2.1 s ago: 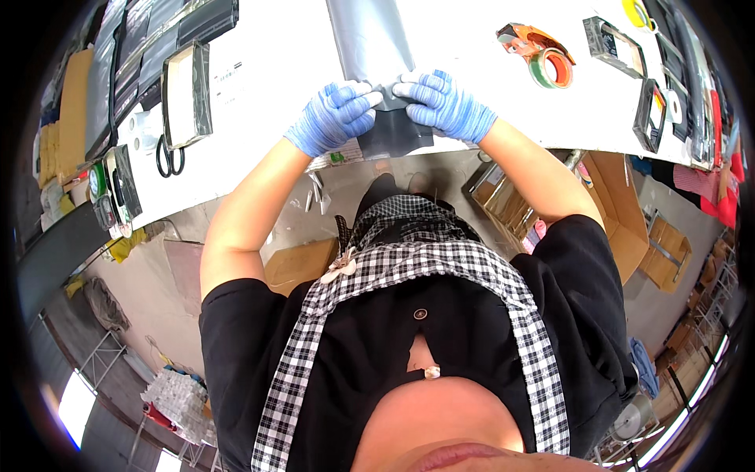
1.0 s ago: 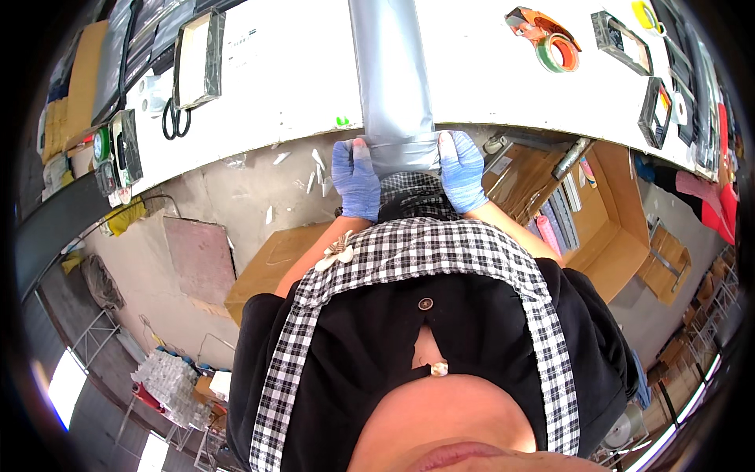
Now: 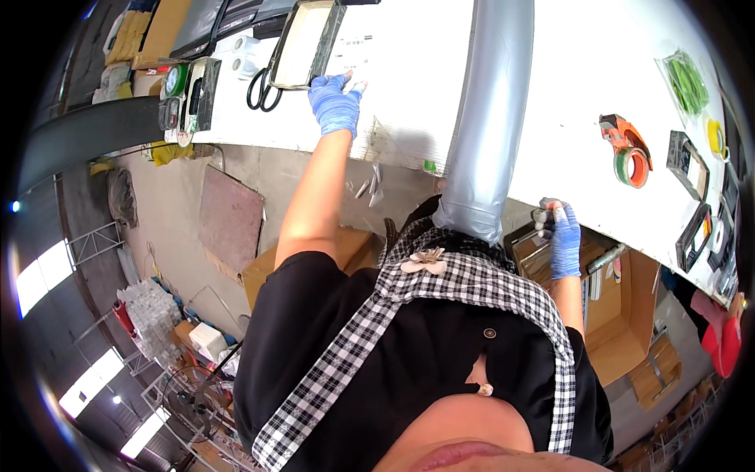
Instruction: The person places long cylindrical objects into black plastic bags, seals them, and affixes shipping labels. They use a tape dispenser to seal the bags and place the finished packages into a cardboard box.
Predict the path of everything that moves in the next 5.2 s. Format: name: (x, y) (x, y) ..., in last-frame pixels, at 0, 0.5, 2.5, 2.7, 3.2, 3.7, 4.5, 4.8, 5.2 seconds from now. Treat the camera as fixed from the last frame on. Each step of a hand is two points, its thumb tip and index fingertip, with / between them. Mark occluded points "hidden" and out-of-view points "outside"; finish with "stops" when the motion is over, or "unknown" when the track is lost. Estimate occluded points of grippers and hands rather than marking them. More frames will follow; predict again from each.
silver-gray cylindrical package: (495, 100) (495, 100) (495, 100) (495, 100) (495, 100) (508, 103) (502, 96) (498, 116) (489, 119)
white shipping label: (353, 55) (352, 56) (495, 162) (535, 142) (530, 54) (529, 49) (541, 66) (555, 79) (532, 79)
orange tape dispenser: (626, 150) (626, 150) (626, 150) (626, 150) (626, 150) (626, 150) (609, 183) (529, 227) (499, 240)
left hand: (358, 84)/(346, 75) (349, 80)/(345, 80) (490, 198)/(494, 197) (413, 166)/(412, 161) (344, 145)/(336, 121) (544, 68)/(515, 25) (462, 201)/(451, 155) (496, 191)/(508, 205) (448, 185)/(449, 187)
right hand: (555, 202)/(546, 206) (560, 194)/(553, 197) (514, 201)/(515, 191) (576, 140)/(570, 132) (564, 91)/(560, 84) (543, 66)/(545, 54) (613, 196)/(625, 180) (534, 242)/(556, 222) (513, 253)/(533, 234)

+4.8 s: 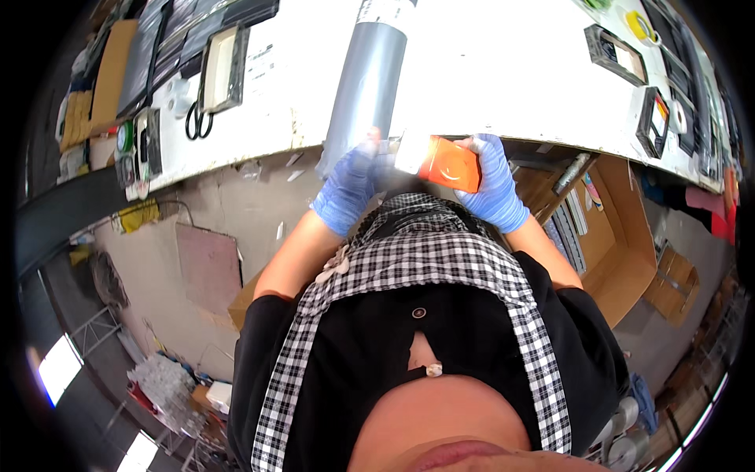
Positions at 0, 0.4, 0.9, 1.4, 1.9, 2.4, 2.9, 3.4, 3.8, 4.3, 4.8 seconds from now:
silver-gray cylindrical package: (370, 73) (365, 84) (371, 79) (346, 60) (330, 76) (319, 85) (296, 66) (374, 27) (633, 253) hidden hidden
white shipping label: (386, 12) (376, 24) (384, 17) hidden hidden hidden (305, 19) (564, 105) (681, 234) hidden hidden
orange tape dispenser: (444, 163) (419, 187) (443, 171) (386, 168) (393, 167) (376, 159) (444, 129) (473, 16) stops
left hand: (377, 133)/(407, 146) (343, 150)/(347, 153) (365, 164)/(322, 133) (311, 170)/(351, 152) (333, 163)/(302, 150) (298, 168)/(310, 154) (300, 157)/(256, 142) (363, 155)/(345, 115) (442, 131)/(445, 114) (490, 119)/(507, 101) (567, 240)/(575, 236)
right hand: (457, 177)/(465, 144) (442, 196)/(446, 166) (456, 183)/(458, 157) (398, 189)/(398, 146) (414, 191)/(389, 155) (387, 174)/(366, 150) (447, 123)/(431, 102) (379, 101)/(389, 83) (625, 268)/(624, 261) (560, 288)/(559, 289) (542, 265)/(534, 267)

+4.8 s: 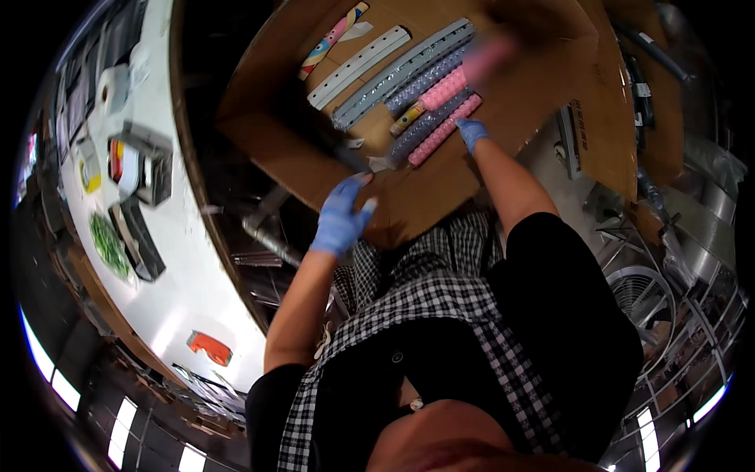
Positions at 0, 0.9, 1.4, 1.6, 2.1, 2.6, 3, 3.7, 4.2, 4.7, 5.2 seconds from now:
orange tape dispenser: (210, 347) (210, 347) (210, 347) (210, 347) (210, 347) (210, 347) (210, 347) (226, 350) (208, 350) (200, 362) (200, 362)
short pink rolled mat: (445, 130) (440, 146) hidden hidden hidden hidden hidden hidden (150, 281) stops
long pink rolled mat: (454, 83) (456, 110) (455, 119) (451, 121) (447, 136) (390, 166) (148, 324) (136, 325) (158, 299) (157, 301) (149, 313)
short blue-gray rolled mat: (425, 83) (438, 80) (447, 105) (447, 102) (448, 108) (320, 160) (164, 349) (172, 352) (172, 352) (184, 322) (180, 466)
long blue-gray rolled mat: (425, 127) (425, 127) (413, 158) (410, 154) (440, 141) (396, 100) (174, 302) (186, 297) (192, 295) stops
left hand: (372, 202)/(367, 178) (421, 110)/(411, 96) (436, 134)/(426, 119) (437, 130)/(429, 120) (427, 152)/(421, 123) (382, 256)/(353, 198) (202, 372)/(173, 333) (237, 346)/(224, 354) (215, 344)/(203, 357) (212, 314)/(212, 313) outside
right hand: (453, 119)/(459, 124) (429, 137)/(441, 141) (461, 137)/(452, 135) (462, 136)/(451, 138) (447, 140)/(437, 131) (413, 137)/(380, 126) (151, 290)/(156, 282) (184, 316)/(166, 296) (183, 310)/(161, 275) (185, 316)/(164, 281) (190, 314)/(160, 305)

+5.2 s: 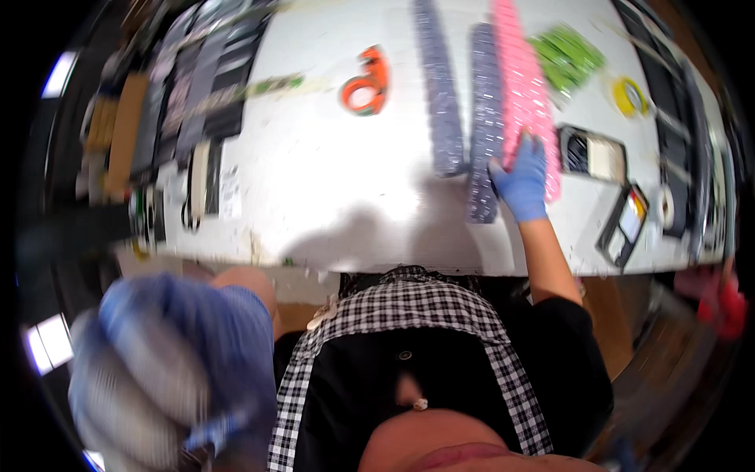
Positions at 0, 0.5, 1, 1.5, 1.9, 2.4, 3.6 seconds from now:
short pink rolled mat: (543, 112) hidden hidden hidden hidden (549, 102) (364, 145)
short blue-gray rolled mat: (439, 83) (377, 83) (413, 59) (449, 83) stops
long blue-gray rolled mat: (485, 120) (485, 120) (485, 120) (524, 90) (503, 106) (495, 128) (495, 128)
left hand: (310, 435)/(210, 446) (144, 410)/(119, 404) (111, 337)/(98, 329) (304, 227)/(298, 204) (321, 222)/(315, 198) (314, 223)/(312, 201) (230, 126)/(231, 117)
right hand: (497, 159)/(530, 129) (447, 128)/(463, 81) (464, 127)/(480, 81) (521, 131)/(540, 115) (489, 142)/(510, 118) (548, 150)/(559, 136) (370, 205)/(391, 161)

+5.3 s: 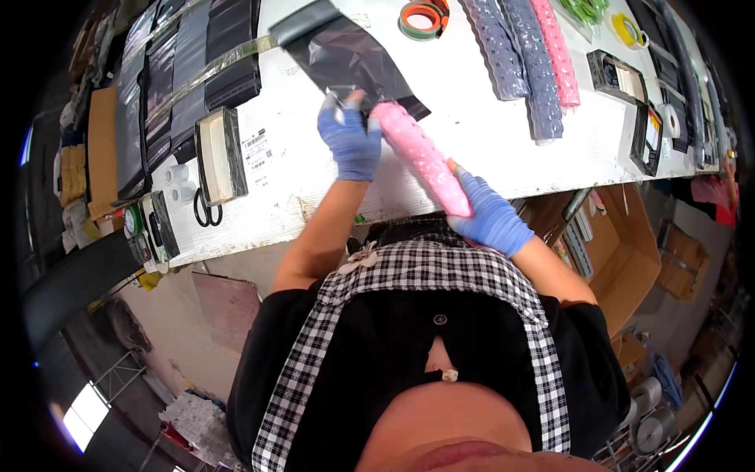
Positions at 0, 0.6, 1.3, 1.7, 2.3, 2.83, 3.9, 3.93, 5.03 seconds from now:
short pink rolled mat: (421, 157) (403, 180) (399, 165) (394, 163) (390, 164) (437, 171) hidden hidden hidden
black plastic mailer bag: (342, 61) (360, 74) (397, 67) (393, 66) (381, 70) (396, 60) (375, 83) (369, 83) (358, 140)
small white card: hidden hidden (628, 149) (612, 145) (623, 147) (416, 151) hidden hidden hidden
left hand: (365, 113)/(345, 97) (375, 166)/(363, 142) (396, 141)/(372, 134) (389, 140)/(363, 131) (380, 136)/(365, 128) (390, 127)/(394, 107) (396, 191)/(394, 180) (389, 189)/(387, 178) (362, 208)/(364, 201)
right hand: (451, 215)/(452, 160) (414, 154)/(418, 155) (622, 147)/(624, 146) (611, 154)/(615, 146) (627, 145)/(626, 145) (417, 148)/(427, 130) (413, 182)/(418, 182) (407, 178)/(413, 178) (369, 216)/(367, 204)

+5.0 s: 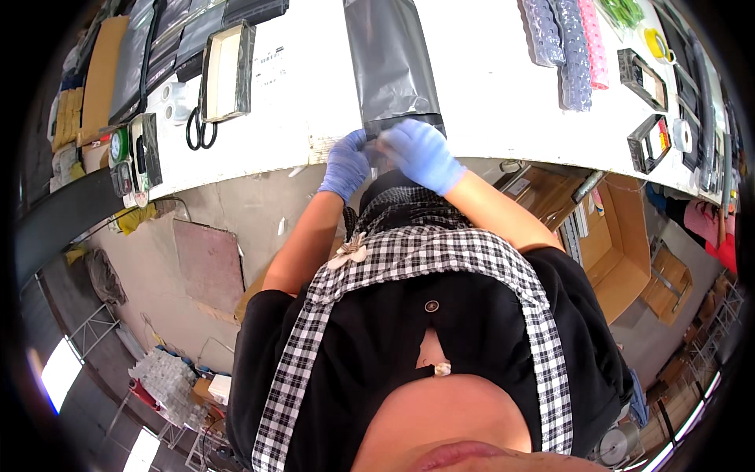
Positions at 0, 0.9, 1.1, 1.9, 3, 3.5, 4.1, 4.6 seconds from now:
black plastic mailer bag: (392, 61) (391, 47) (400, 89) (387, 59) stops
white shipping label: (271, 67) (271, 67) (271, 67) (271, 67) (404, 101) (419, 113) (421, 116) (385, 157)
left hand: (374, 148)/(377, 140) (381, 108)/(377, 103) (390, 162)/(389, 171) (310, 121)/(303, 113) (382, 160)/(381, 146) (390, 162)/(391, 161) (391, 166)/(392, 164) (397, 170)/(396, 165)
right hand: (384, 150)/(384, 138) (437, 103)/(438, 97) (449, 158)/(454, 166) (464, 163)/(468, 157) (412, 122)/(410, 114) (427, 131)/(423, 121) (429, 133)/(425, 128) (407, 176)/(401, 159)

